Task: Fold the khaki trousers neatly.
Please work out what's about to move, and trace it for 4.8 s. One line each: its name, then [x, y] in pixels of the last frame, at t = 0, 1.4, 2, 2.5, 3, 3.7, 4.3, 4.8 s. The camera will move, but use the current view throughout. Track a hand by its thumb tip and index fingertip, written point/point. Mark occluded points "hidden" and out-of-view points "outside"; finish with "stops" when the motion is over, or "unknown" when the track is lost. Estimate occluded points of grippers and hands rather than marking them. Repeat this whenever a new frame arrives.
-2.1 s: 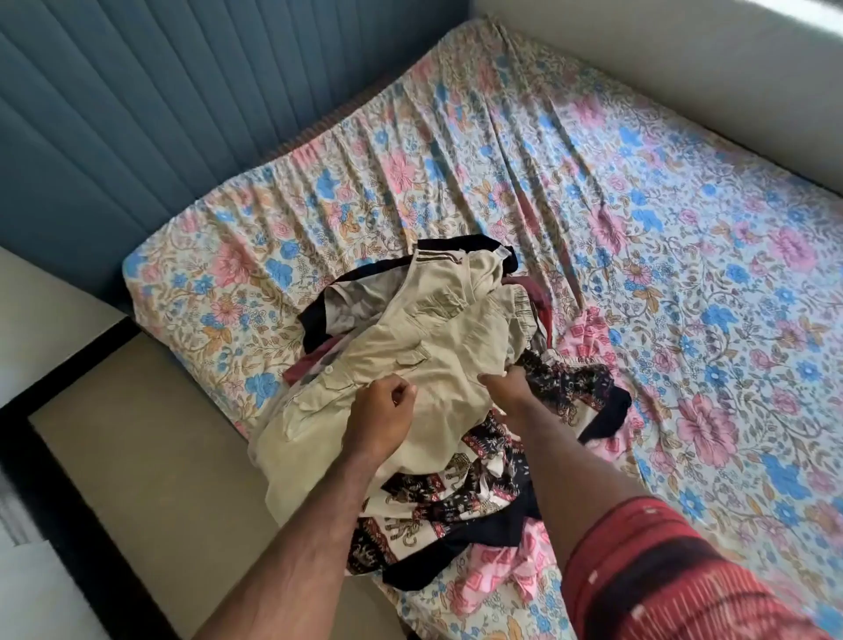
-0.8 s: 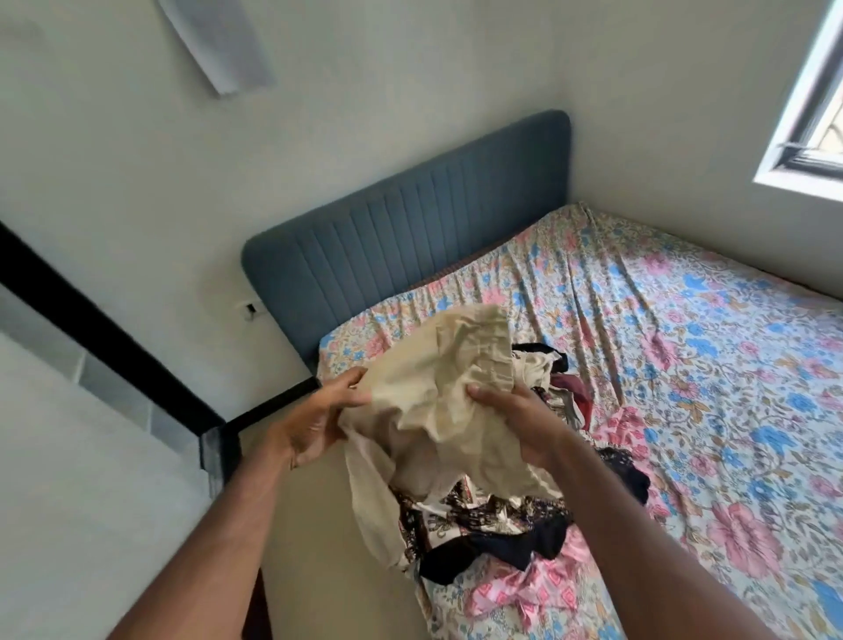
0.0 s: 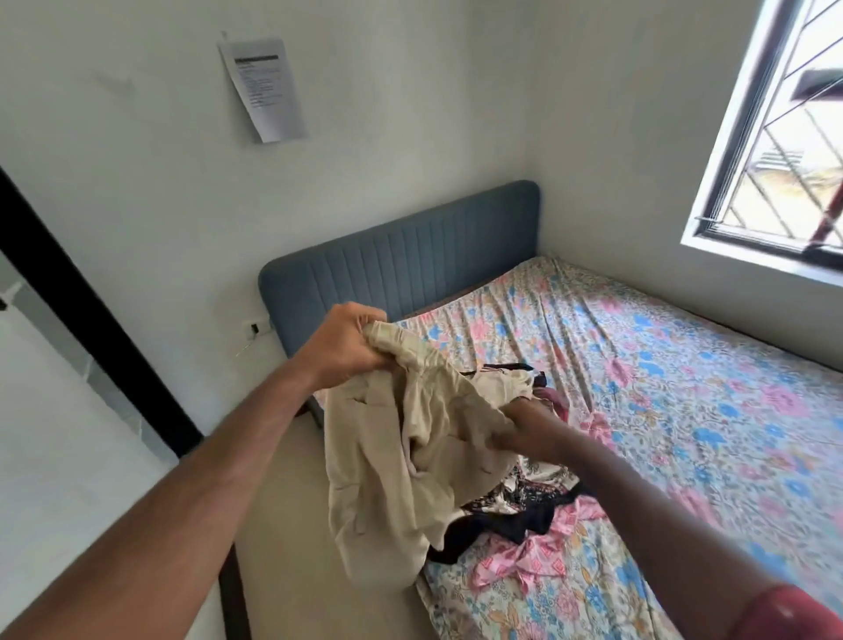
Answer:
khaki cargo trousers: [402, 442] [682, 450] outside [759, 462] [681, 634] outside [652, 616] [635, 602]
left hand: [405, 371]/[379, 358] [560, 301]/[566, 285] [791, 62]/[788, 54] [623, 458]/[638, 464] outside outside outside outside
right hand: [490, 447]/[489, 439] outside outside outside outside outside outside outside

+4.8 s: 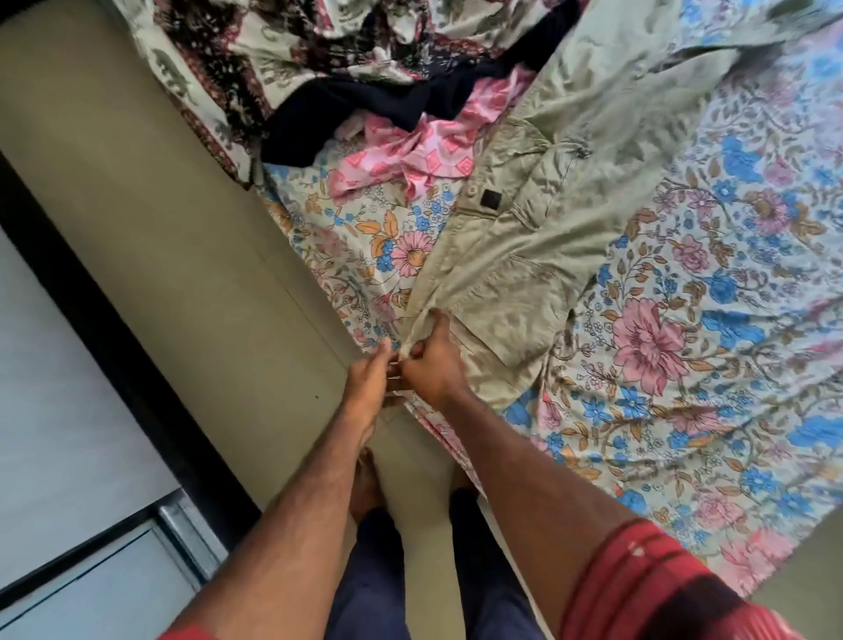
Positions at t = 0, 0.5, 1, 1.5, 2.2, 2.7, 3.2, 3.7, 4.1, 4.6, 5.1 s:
khaki cargo trousers: [553, 211] [562, 205] [562, 205] [562, 205] [588, 183] [563, 145] [559, 200] [536, 216] [533, 219] [534, 211] [520, 223]
left hand: [392, 347]/[408, 359] [431, 283]/[429, 290] [618, 77]/[611, 93] [694, 22]/[698, 27] [681, 54]/[675, 54] outside [582, 79]/[573, 83] [555, 113]/[554, 106] [519, 167]/[514, 165] [506, 197]/[487, 166] [427, 343]/[425, 323]
right hand: [396, 357]/[431, 306] [462, 305]/[467, 273] [652, 129]/[653, 112] [783, 40]/[773, 28] outside outside [641, 43]/[659, 49] [602, 125]/[632, 117] [591, 181]/[603, 199] [559, 262]/[599, 261] [506, 360]/[530, 360]

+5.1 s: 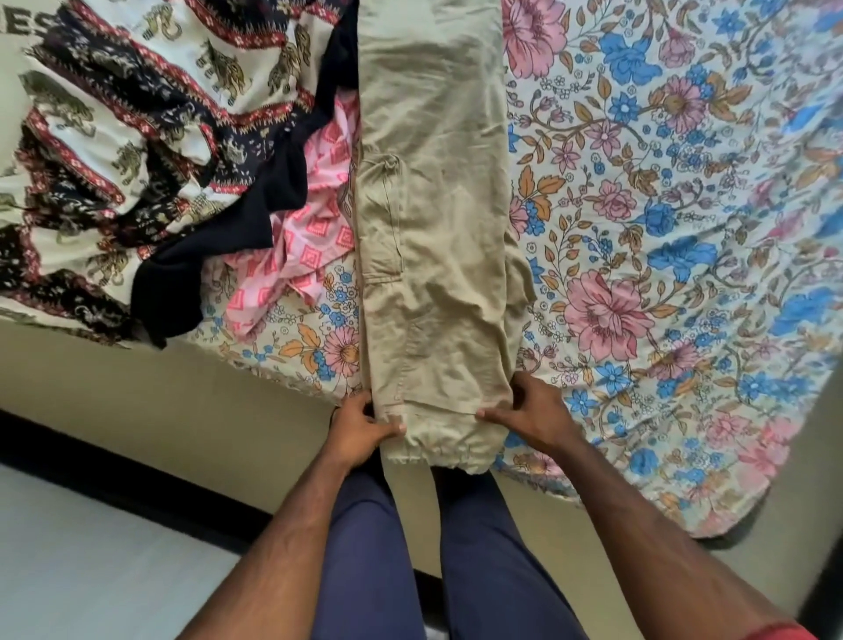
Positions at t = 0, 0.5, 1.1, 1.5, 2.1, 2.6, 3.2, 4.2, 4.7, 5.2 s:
khaki cargo trousers: [437, 211] [435, 203] [446, 155] [446, 155] [450, 131] [434, 176] [443, 280] [444, 308] [442, 316] [446, 308]
left hand: [402, 431]/[391, 407] [385, 293]/[379, 298] outside outside/[433, 2] outside/[433, 5] [339, 24]/[422, 72] [428, 275]/[432, 265] [419, 448]/[382, 411] [403, 370]/[409, 274] [338, 422]/[403, 389]
right hand: [478, 417]/[501, 396] [506, 319]/[528, 290] outside outside outside outside [469, 260]/[492, 227] [484, 453]/[484, 418] [476, 321]/[464, 275] [513, 409]/[463, 380]

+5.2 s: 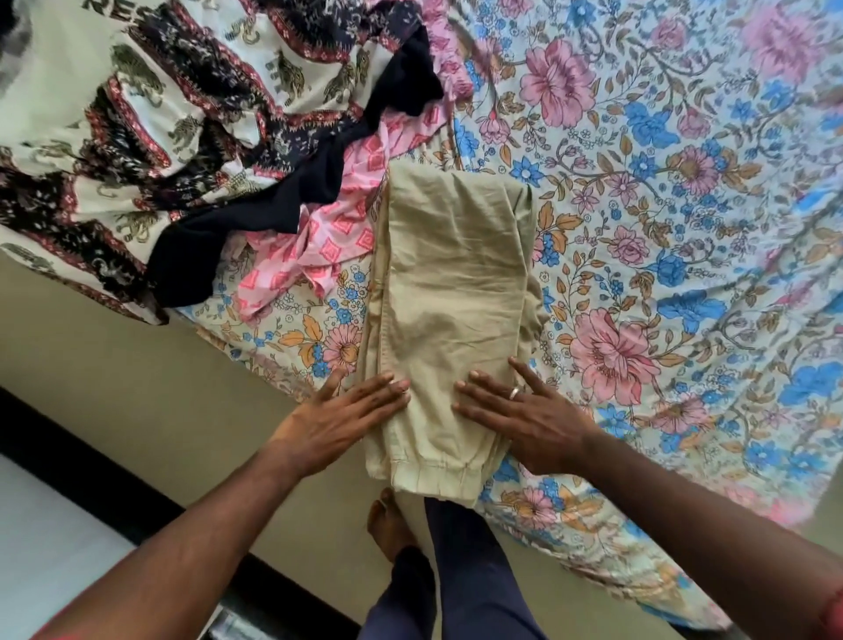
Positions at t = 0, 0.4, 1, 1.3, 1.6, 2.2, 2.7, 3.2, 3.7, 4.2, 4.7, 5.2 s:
khaki cargo trousers: [450, 323] [450, 323] [445, 312] [452, 251] [457, 245] [460, 221] [460, 221] [457, 236] [515, 251] [753, 340] outside [820, 318]
left hand: [324, 423]/[396, 397] [348, 423]/[407, 391] [397, 430]/[413, 379] [410, 228]/[415, 221] [433, 163]/[403, 183] [435, 184]/[405, 154] [447, 224]/[430, 172] [427, 241]/[373, 229] [507, 213]/[476, 217] [756, 292]/[735, 281] outside/[824, 249] [797, 243]/[783, 244]
right hand: [507, 437]/[460, 396] [498, 446]/[438, 422] [487, 368]/[464, 365] [495, 233]/[479, 245] [486, 197]/[485, 211] [491, 194]/[510, 161] [469, 216]/[478, 176] [472, 220]/[506, 238] [559, 254]/[579, 251] [790, 344]/[821, 342] outside outside

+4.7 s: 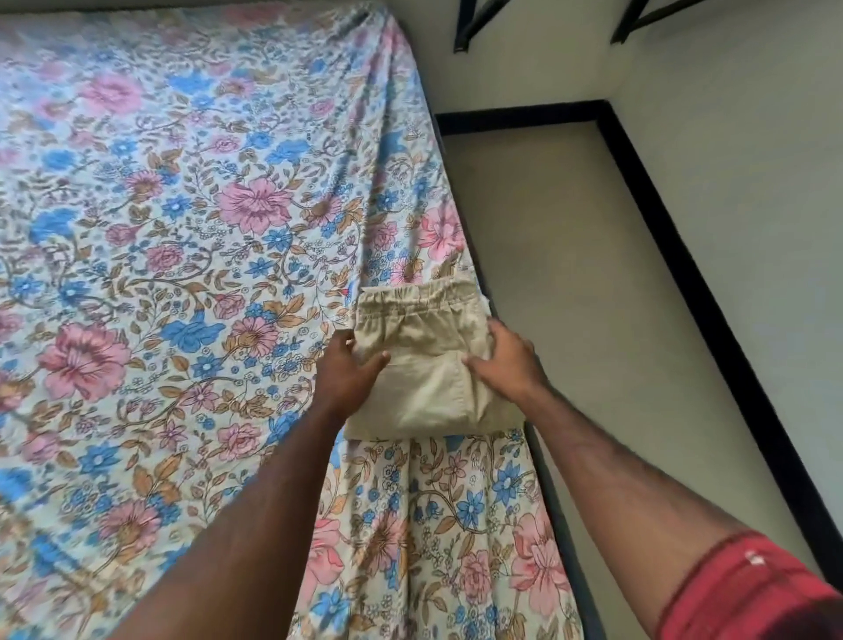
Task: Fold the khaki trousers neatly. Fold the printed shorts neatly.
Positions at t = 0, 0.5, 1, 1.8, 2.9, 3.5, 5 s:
left hand: [386, 355]/[357, 342] [303, 380]/[297, 387] outside outside outside unknown
right hand: [465, 359]/[482, 326] [375, 366]/[374, 361] [16, 536]/[15, 534] outside outside unknown

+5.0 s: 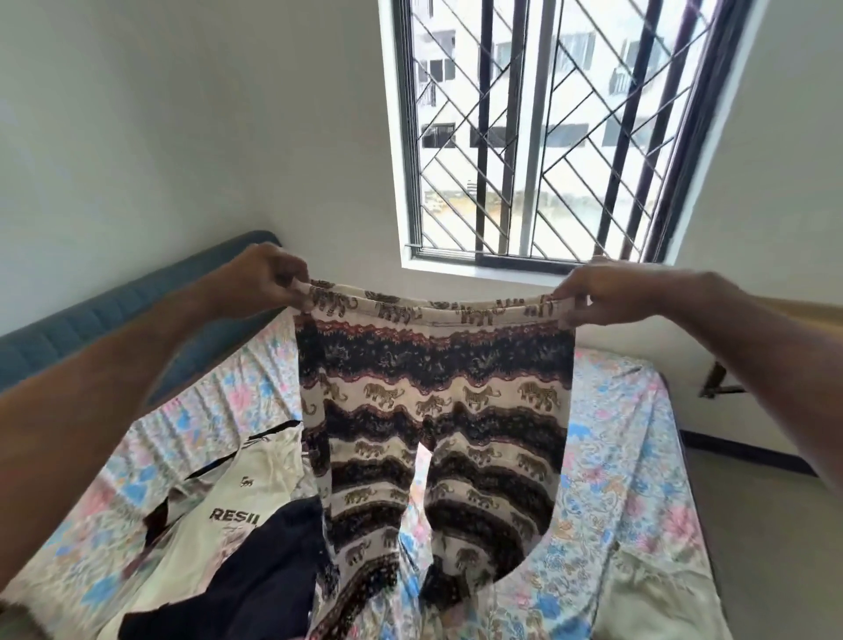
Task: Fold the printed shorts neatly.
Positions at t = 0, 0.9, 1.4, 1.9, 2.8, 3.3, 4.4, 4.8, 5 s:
elephant-print pants: [435, 429] [377, 369] [372, 233] [384, 343] [438, 581] [442, 609] [425, 625] outside [383, 635]
left hand: [316, 310]/[300, 303] [278, 313]/[277, 308] [283, 150]/[289, 150] [302, 379]/[314, 375] outside outside outside outside outside
right hand: [559, 319]/[560, 320] [485, 313]/[493, 313] [511, 160]/[497, 131] [502, 395]/[499, 383] outside outside outside outside outside

